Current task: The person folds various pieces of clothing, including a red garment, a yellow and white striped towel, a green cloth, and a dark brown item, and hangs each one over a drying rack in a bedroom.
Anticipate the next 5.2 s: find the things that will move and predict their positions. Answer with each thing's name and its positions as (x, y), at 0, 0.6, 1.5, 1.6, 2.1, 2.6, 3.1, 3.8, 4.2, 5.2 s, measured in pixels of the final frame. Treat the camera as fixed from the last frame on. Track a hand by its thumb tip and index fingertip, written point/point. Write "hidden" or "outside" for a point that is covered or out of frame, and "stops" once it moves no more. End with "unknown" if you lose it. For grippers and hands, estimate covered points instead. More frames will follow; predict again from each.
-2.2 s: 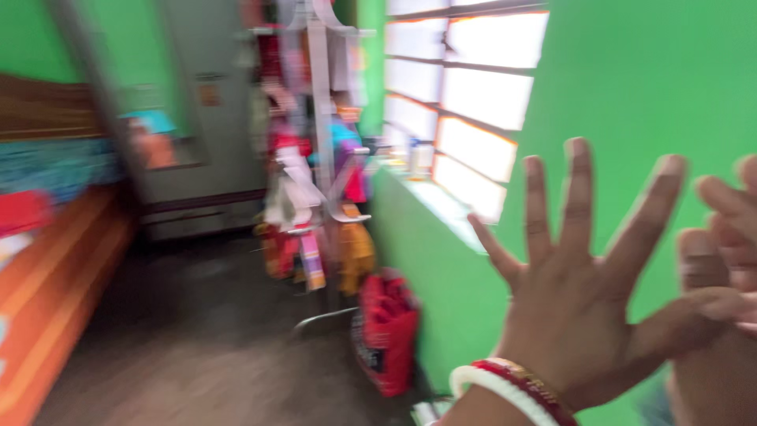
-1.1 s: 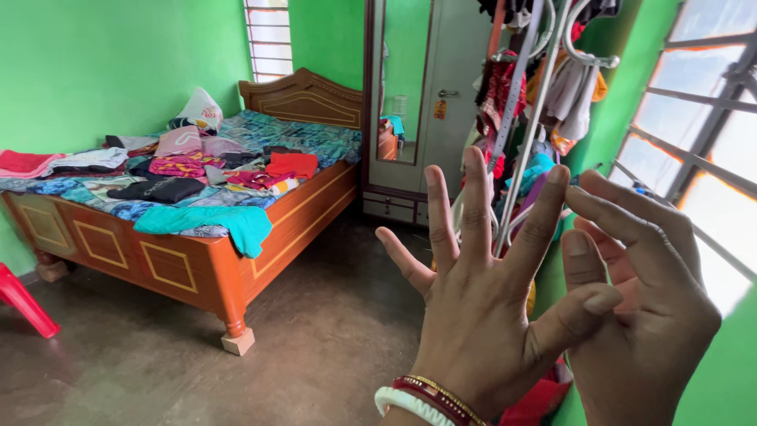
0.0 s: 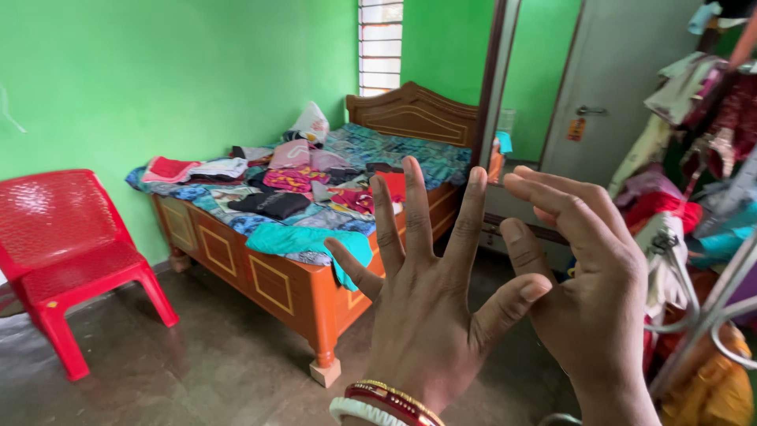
left hand: (547, 294)/(476, 175) (477, 167)/(433, 114) (381, 135)/(351, 107) (376, 129)/(347, 102) (382, 101)/(360, 87) (375, 99)/(357, 87) (348, 99)/(332, 89) (339, 104)/(323, 100) (337, 110)/(322, 107) (330, 179)/(314, 177)
right hand: (505, 226)/(513, 182) (447, 141)/(446, 111) (361, 125)/(358, 104) (358, 118)/(354, 99) (372, 92)/(366, 80) (367, 92)/(361, 85) (342, 91)/(336, 85) (331, 100)/(325, 98) (330, 106)/(323, 104) (330, 170)/(319, 170)

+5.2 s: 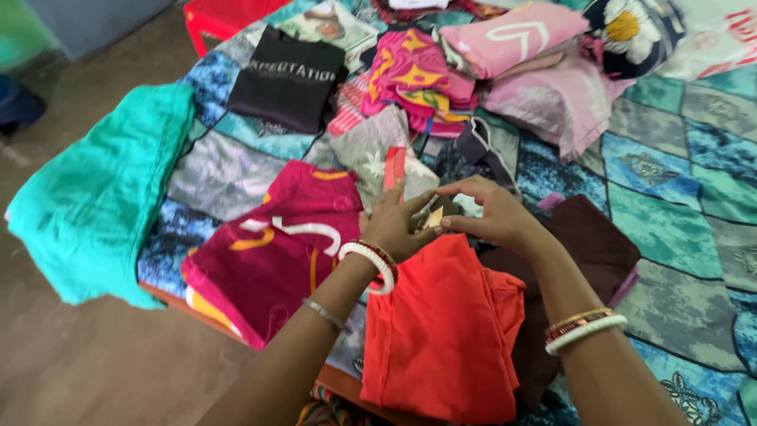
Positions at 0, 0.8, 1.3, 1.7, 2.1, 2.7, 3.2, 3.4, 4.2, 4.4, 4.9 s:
red garment: (440, 329) (447, 322) (440, 312) (451, 264) (491, 130) hidden hidden hidden hidden hidden hidden
left hand: (440, 239)/(431, 192) (422, 286)/(371, 249) (420, 287)/(414, 273) (419, 208)/(425, 193) (418, 52)/(423, 36) outside unknown
right hand: (447, 227)/(440, 195) (462, 279)/(431, 257) (457, 269)/(443, 231) (461, 206)/(460, 139) (439, 196)/(470, 96) (313, 121)/outside unknown

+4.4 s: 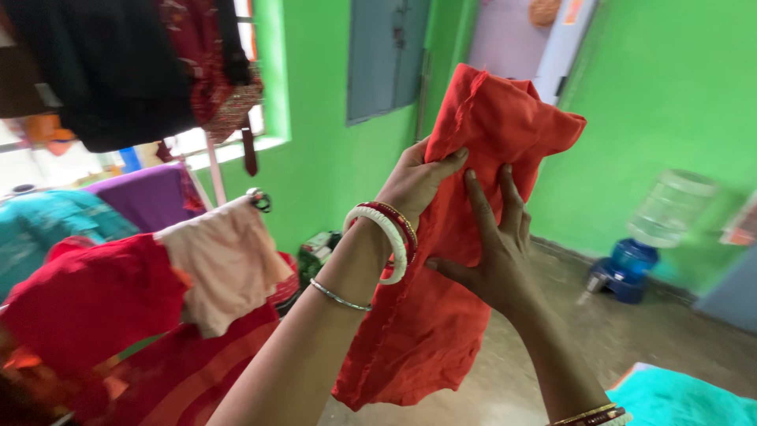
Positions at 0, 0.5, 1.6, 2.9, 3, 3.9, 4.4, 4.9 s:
red garment: (447, 234) (299, 213) outside (9, 212) (25, 225) (128, 262) (116, 282) (42, 262)
left hand: (467, 146)/(476, 139) (326, 123)/(338, 107) (100, 206)/(56, 144) (67, 225)/(33, 221) (63, 227)/(31, 223) (34, 269)/outside (36, 273)/(6, 264) (50, 261)/(28, 247)
right hand: (427, 266)/(473, 175) (296, 246)/(330, 144) (57, 68)/outside (19, 163)/(7, 114) (2, 165)/outside (17, 214)/(29, 191) (44, 224)/(57, 209) (41, 229)/(47, 219)

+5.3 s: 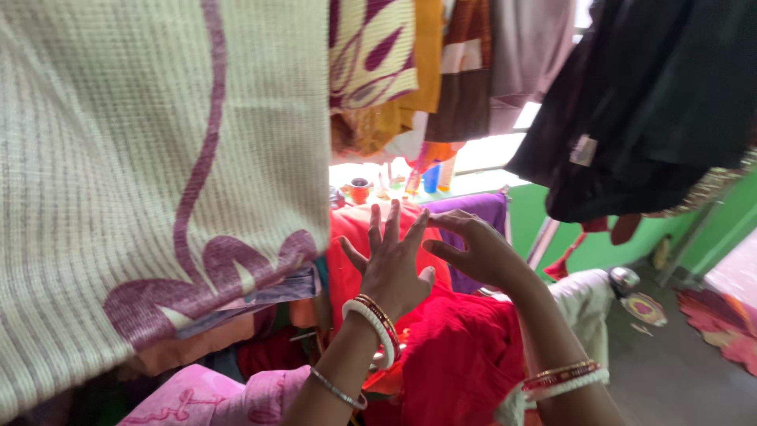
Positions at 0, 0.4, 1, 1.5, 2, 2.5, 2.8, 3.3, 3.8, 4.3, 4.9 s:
left hand: (431, 278)/(423, 210) (561, 361)/(560, 265) outside unknown
right hand: (427, 249)/(425, 218) (557, 315)/(551, 283) outside unknown

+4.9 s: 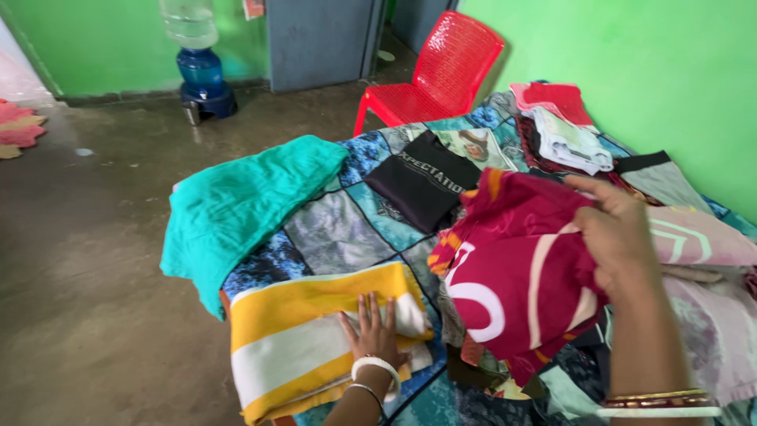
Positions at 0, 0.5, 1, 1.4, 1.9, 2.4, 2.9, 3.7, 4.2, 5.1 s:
magenta patterned garment: (523, 266) (487, 258) (274, 195) outside outside hidden hidden hidden hidden hidden
left hand: (410, 352)/(389, 297) (432, 276)/(404, 242) (413, 243)/(343, 116) outside/(26, 171) outside unknown
right hand: (574, 219)/(564, 181) (521, 205)/(514, 173) (374, 142)/(384, 101) (78, 172)/(72, 74) outside outside unknown

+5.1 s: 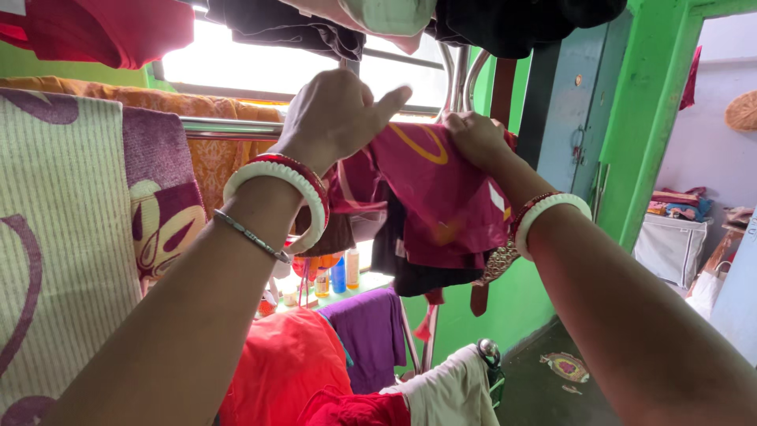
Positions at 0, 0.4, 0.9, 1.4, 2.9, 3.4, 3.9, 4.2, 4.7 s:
magenta patterned garment: (435, 189) (433, 198) (457, 192) (456, 197) hidden hidden hidden hidden hidden
left hand: (394, 108)/(358, 129) (415, 154)/(369, 144) (431, 177)/(395, 139) (429, 188)/(413, 99) unknown
right hand: (447, 112)/(445, 137) (439, 119)/(440, 136) (468, 112)/(463, 129) (479, 147)/(486, 119) unknown

